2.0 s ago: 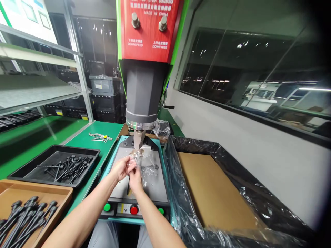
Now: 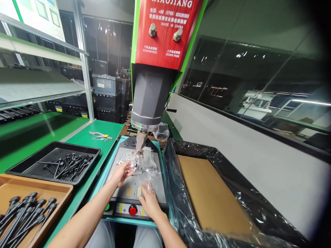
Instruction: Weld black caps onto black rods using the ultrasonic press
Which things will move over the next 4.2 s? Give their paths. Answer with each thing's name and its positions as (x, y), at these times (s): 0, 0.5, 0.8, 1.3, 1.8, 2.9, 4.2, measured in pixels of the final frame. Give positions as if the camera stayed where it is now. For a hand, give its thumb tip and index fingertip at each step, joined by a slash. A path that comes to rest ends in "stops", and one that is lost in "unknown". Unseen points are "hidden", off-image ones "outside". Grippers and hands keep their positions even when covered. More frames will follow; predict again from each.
black rod with round head: (137, 163) (137, 163) (137, 163) (137, 163) (137, 163) (137, 165) (129, 198)
left hand: (130, 161)/(130, 164) (111, 206)/(105, 213) (111, 203)/(105, 213) (110, 213)/(104, 218) (118, 206)/(113, 214) (132, 159)/(132, 159) (128, 203)/(131, 196)
right hand: (141, 198)/(140, 185) (155, 216)/(152, 219) (157, 213)/(155, 219) (152, 223)/(151, 229) (142, 228)/(141, 232) (140, 167)/(143, 158) (125, 199)/(128, 190)

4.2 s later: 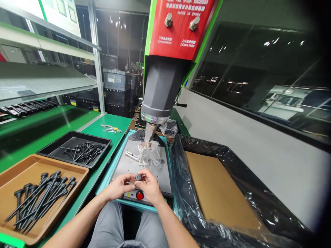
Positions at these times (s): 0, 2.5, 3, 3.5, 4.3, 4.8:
black rod with round head: (139, 181) hidden (164, 213) (155, 208) (142, 202) (148, 205)
small black cap: hidden (103, 196) (133, 183) (135, 191) (137, 191) (143, 189)
left hand: (137, 185)/(139, 180) (101, 197)/(104, 193) (131, 185)/(131, 182) (134, 192)/(134, 192) (135, 194)/(134, 194) (142, 190)/(141, 191)

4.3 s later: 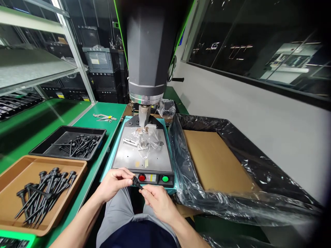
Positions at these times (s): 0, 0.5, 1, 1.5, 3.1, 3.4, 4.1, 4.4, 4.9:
black rod with round head: (141, 188) (148, 189) (138, 181) (142, 146) (140, 139) stops
small black cap: (134, 179) (141, 175) hidden hidden hidden hidden hidden hidden hidden
left hand: (133, 182)/(132, 182) (140, 177)/(140, 177) (133, 137)/(134, 140) (135, 134)/(136, 134) (135, 135)/(135, 135) unknown
right hand: (142, 189)/(146, 203) (144, 182)/(141, 188) (129, 166)/(130, 165) (143, 139)/(143, 135) (144, 136)/(147, 131) (145, 153)/(145, 147) (155, 165)/(152, 163) stops

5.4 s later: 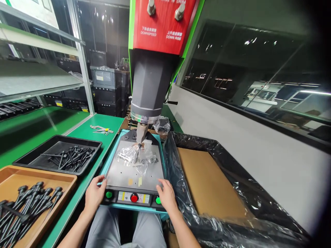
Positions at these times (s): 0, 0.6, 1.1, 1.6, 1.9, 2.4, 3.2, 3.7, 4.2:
clear plastic film: (138, 156) (138, 156) (138, 156) (138, 156) (138, 156) (136, 158) (134, 164) (137, 163) (136, 162)
left hand: (109, 180)/(106, 177) (108, 193)/(104, 183) (109, 195)/(105, 183) (109, 190)/(104, 182) (116, 163)/(121, 167) (139, 168)/(137, 164) (130, 162)/(127, 166) (129, 166)/(126, 172) (121, 170)/(123, 173)
right hand: (159, 187)/(157, 181) (163, 200)/(164, 185) (161, 202)/(164, 185) (162, 197)/(164, 185) (152, 180)/(154, 176) (152, 158)/(150, 160) (161, 154)/(158, 156) (156, 146)/(157, 148) (158, 143)/(157, 145)

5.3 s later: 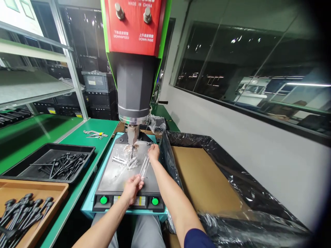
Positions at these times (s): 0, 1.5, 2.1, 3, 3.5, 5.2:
black rod with round head: (132, 153) (132, 153) (132, 153) (132, 153) (131, 155) (126, 198)
clear plastic film: (135, 163) (132, 155) (131, 155) (132, 157) (131, 155) (128, 161)
left hand: (141, 176)/(140, 176) (112, 152)/(109, 151) (112, 145)/(111, 147) (117, 148)/(116, 147) (117, 145)/(115, 145) (106, 160)/(103, 159)
right hand: (152, 145)/(150, 147) (151, 144)/(150, 147) (150, 142)/(149, 144) (133, 152)/(133, 146) (133, 147)/(133, 145) (126, 196)/(124, 198)

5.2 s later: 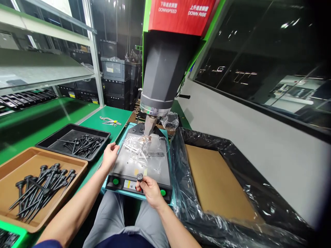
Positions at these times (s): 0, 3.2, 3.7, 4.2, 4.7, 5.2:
black rod with round head: (141, 183) (141, 215) (135, 207) (125, 208) (131, 197) (131, 199)
left hand: (121, 146)/(118, 145) (74, 208)/(80, 205) outside unknown
right hand: (140, 182)/(137, 183) (139, 216)/(140, 217) (132, 203)/(131, 204) (122, 207)/(122, 212) (131, 197)/(127, 202) (131, 194)/(126, 200)

